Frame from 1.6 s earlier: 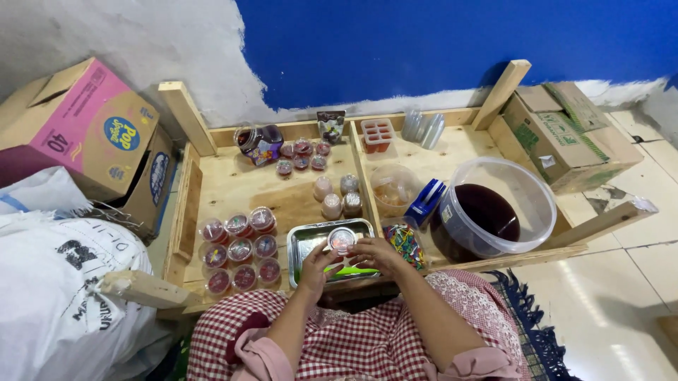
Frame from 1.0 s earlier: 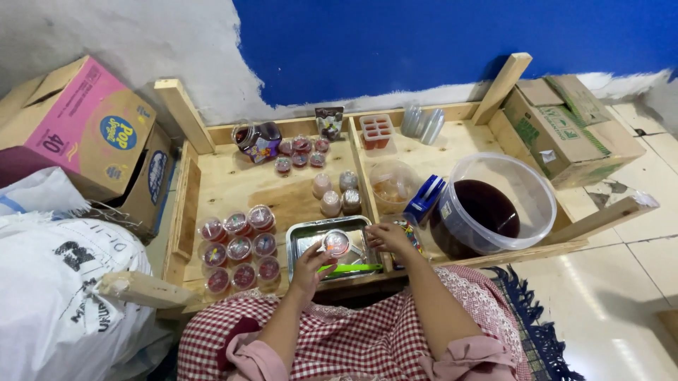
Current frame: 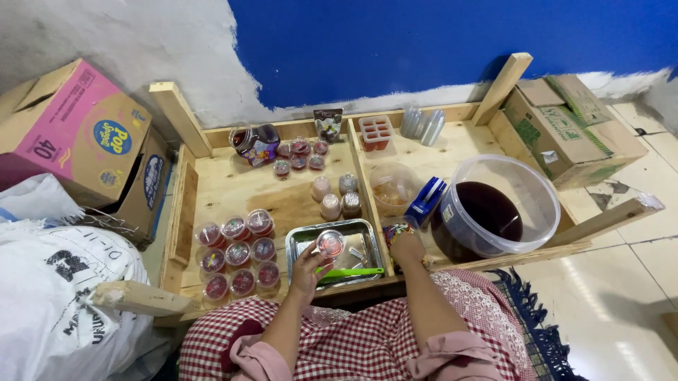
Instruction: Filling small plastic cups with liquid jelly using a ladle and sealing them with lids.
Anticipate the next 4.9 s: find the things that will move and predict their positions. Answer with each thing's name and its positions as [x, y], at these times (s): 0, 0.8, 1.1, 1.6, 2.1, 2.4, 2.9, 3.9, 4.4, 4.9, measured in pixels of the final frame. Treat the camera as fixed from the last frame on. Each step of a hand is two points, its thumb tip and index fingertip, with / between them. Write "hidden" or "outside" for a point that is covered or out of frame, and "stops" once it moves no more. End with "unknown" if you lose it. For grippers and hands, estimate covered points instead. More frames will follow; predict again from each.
lidded plastic cup of red jelly: [331, 244] [332, 245] [335, 247] [338, 253] [337, 253] [338, 250] [344, 246] stops
left hand: [326, 251]/[319, 239] [325, 250]/[321, 240] [328, 251]/[326, 241] [336, 254]/[331, 241] [340, 255]/[333, 242] [338, 252]/[331, 241] [340, 249]/[336, 239] [341, 244]/[338, 232] stops
right hand: [398, 243]/[402, 247] [375, 223]/[372, 215] [346, 239]/[340, 236] [344, 247]/[339, 247] [341, 250]/[340, 247] [350, 227]/[351, 223] [427, 208]/[435, 210] [424, 207]/[423, 210] [426, 210]/[420, 212] [421, 210]/[417, 216]

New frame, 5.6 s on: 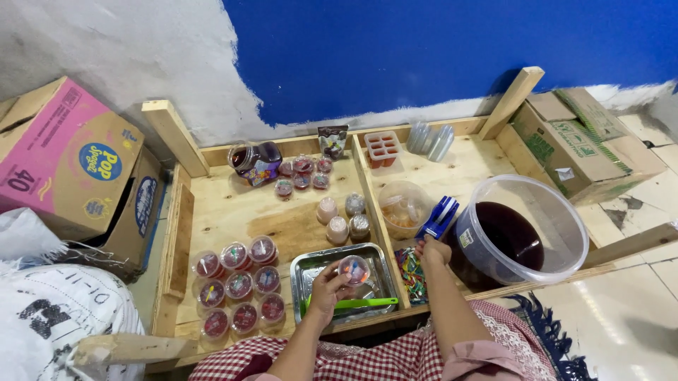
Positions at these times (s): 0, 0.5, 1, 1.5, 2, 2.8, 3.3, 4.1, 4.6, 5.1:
lidded plastic cup of red jelly: [354, 272] [354, 272] [354, 272] [350, 267] [338, 266] [309, 270] [259, 283] [212, 287] stops
tiny blue plastic spoon: [355, 270] [356, 270] [356, 270] [351, 265] [336, 265] [311, 266] [261, 279] [214, 286] [211, 287] hidden
left hand: [350, 276]/[346, 262] [351, 277]/[347, 261] [351, 277]/[347, 261] [348, 273]/[341, 258] [338, 266]/[332, 256] [310, 274]/[300, 261] [261, 284]/[253, 270] [209, 279]/[206, 278] [208, 276]/[198, 281] [212, 279]/[183, 281]
right hand: [426, 234]/[423, 239] [426, 234]/[425, 238] [427, 240]/[423, 245] [385, 233]/[390, 235] [340, 265]/[340, 262] [319, 265]/[322, 255] [270, 277]/[274, 271] [221, 285]/[225, 278] [222, 285]/[225, 278] [234, 288]/[236, 279]

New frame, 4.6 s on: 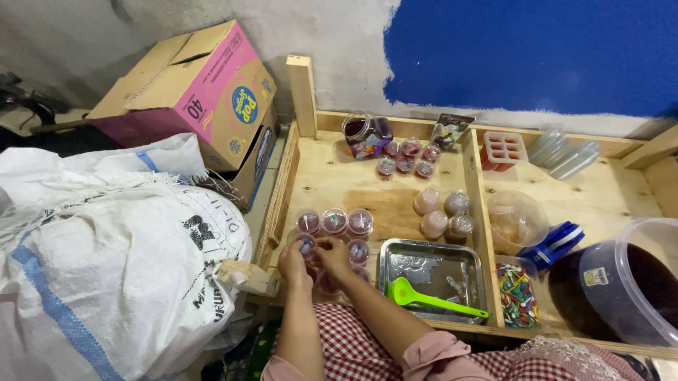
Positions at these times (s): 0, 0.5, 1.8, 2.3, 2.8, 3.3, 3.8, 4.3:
clear open plastic cup: hidden hidden [431, 214] [430, 221] [425, 254] [411, 262] [411, 258] [454, 250]
green plastic ladle: [431, 301] [431, 301] [431, 301] [431, 301] [431, 301] [422, 300] [434, 291] [547, 247]
left hand: [307, 235]/[295, 237] [308, 239]/[282, 233] [431, 217]/[414, 209] [428, 229]/[408, 215] [440, 255]/[414, 238] [432, 264]/[405, 244] [430, 266]/[401, 244] [472, 259]/[445, 237]
right hand: [312, 246]/[314, 241] [319, 252]/[321, 244] [428, 219]/[442, 205] [440, 214]/[436, 221] [442, 245]/[433, 266] [441, 307]/[439, 296] [459, 288]/[453, 279] [599, 237]/[588, 239]

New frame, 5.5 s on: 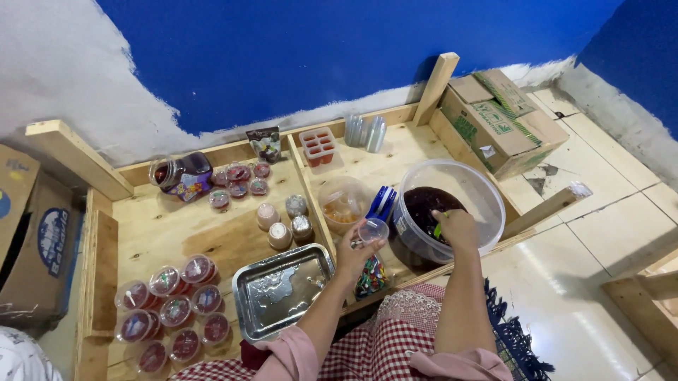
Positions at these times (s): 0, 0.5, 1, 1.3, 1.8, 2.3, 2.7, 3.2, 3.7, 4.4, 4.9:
green plastic ladle: [436, 230] [427, 200] [433, 222] [434, 230] [430, 213] [435, 228] [434, 211] [436, 226] [435, 202] [434, 222] [449, 216]
right hand: [433, 212]/[440, 223] [440, 201]/[440, 196] [425, 225]/[431, 221] [430, 213]/[434, 226] [426, 219]/[426, 212] [436, 212]/[437, 221] [431, 215]/[434, 208] [429, 219]/[435, 226] [431, 209]/[435, 201] [440, 198]/[437, 211] [494, 201]/[482, 208]

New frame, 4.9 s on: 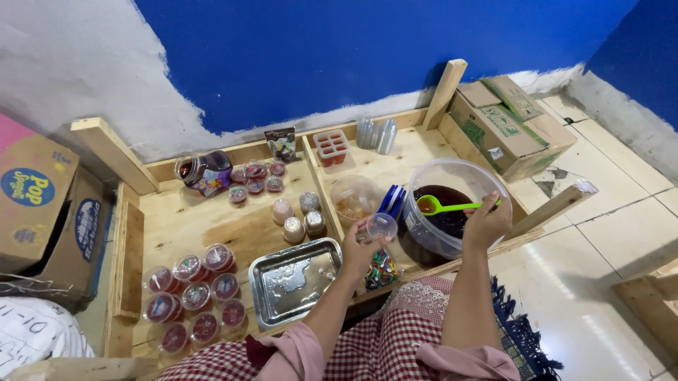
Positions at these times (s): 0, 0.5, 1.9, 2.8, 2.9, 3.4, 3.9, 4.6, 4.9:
clear open plastic cup: [379, 229] [355, 234] [295, 253] [319, 247] [330, 241] [381, 227] [393, 228] [348, 225] [320, 238]
green plastic ladle: [456, 207] [458, 192] [320, 232] [356, 212] [380, 198] [470, 195] [452, 207] [471, 193] [419, 197]
left hand: [392, 238]/[369, 219] [366, 243]/[345, 224] [302, 265]/[282, 250] [328, 255]/[308, 239] [339, 249]/[321, 232] [389, 236]/[369, 218] [401, 236]/[384, 217] [358, 237]/[338, 215] [331, 250]/[310, 228]
right hand: [499, 194]/[487, 201] [508, 179]/[493, 188] [353, 212]/[348, 212] [407, 186]/[395, 194] [434, 180]/[421, 187] [501, 185]/[492, 188] [472, 191]/[467, 197] [530, 189]/[504, 194] [481, 183]/[454, 194]

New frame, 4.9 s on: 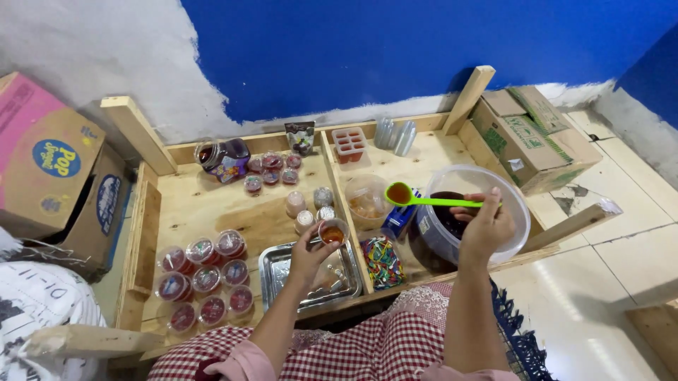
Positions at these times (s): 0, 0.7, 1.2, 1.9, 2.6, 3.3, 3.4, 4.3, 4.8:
clear open plastic cup: [332, 233] [293, 242] [292, 241] [299, 239] [371, 225] [390, 229] [384, 227] [319, 244] [304, 249]
green plastic ladle: [435, 201] [325, 230] [321, 227] [326, 219] [489, 197] [477, 215] [481, 213] [397, 209] [341, 224]
left hand: [341, 246]/[322, 222] [302, 251]/[280, 234] [299, 250]/[278, 235] [309, 248]/[287, 233] [379, 234]/[361, 214] [397, 238]/[378, 219] [392, 236]/[372, 218] [327, 254]/[308, 234] [310, 260]/[291, 241]
right hand: [501, 193]/[471, 201] [370, 214]/[353, 223] [362, 214]/[346, 217] [381, 207]/[363, 213] [530, 196]/[519, 196] [504, 200]/[496, 208] [518, 202]/[507, 209] [465, 188]/[442, 198] [392, 204]/[377, 209]

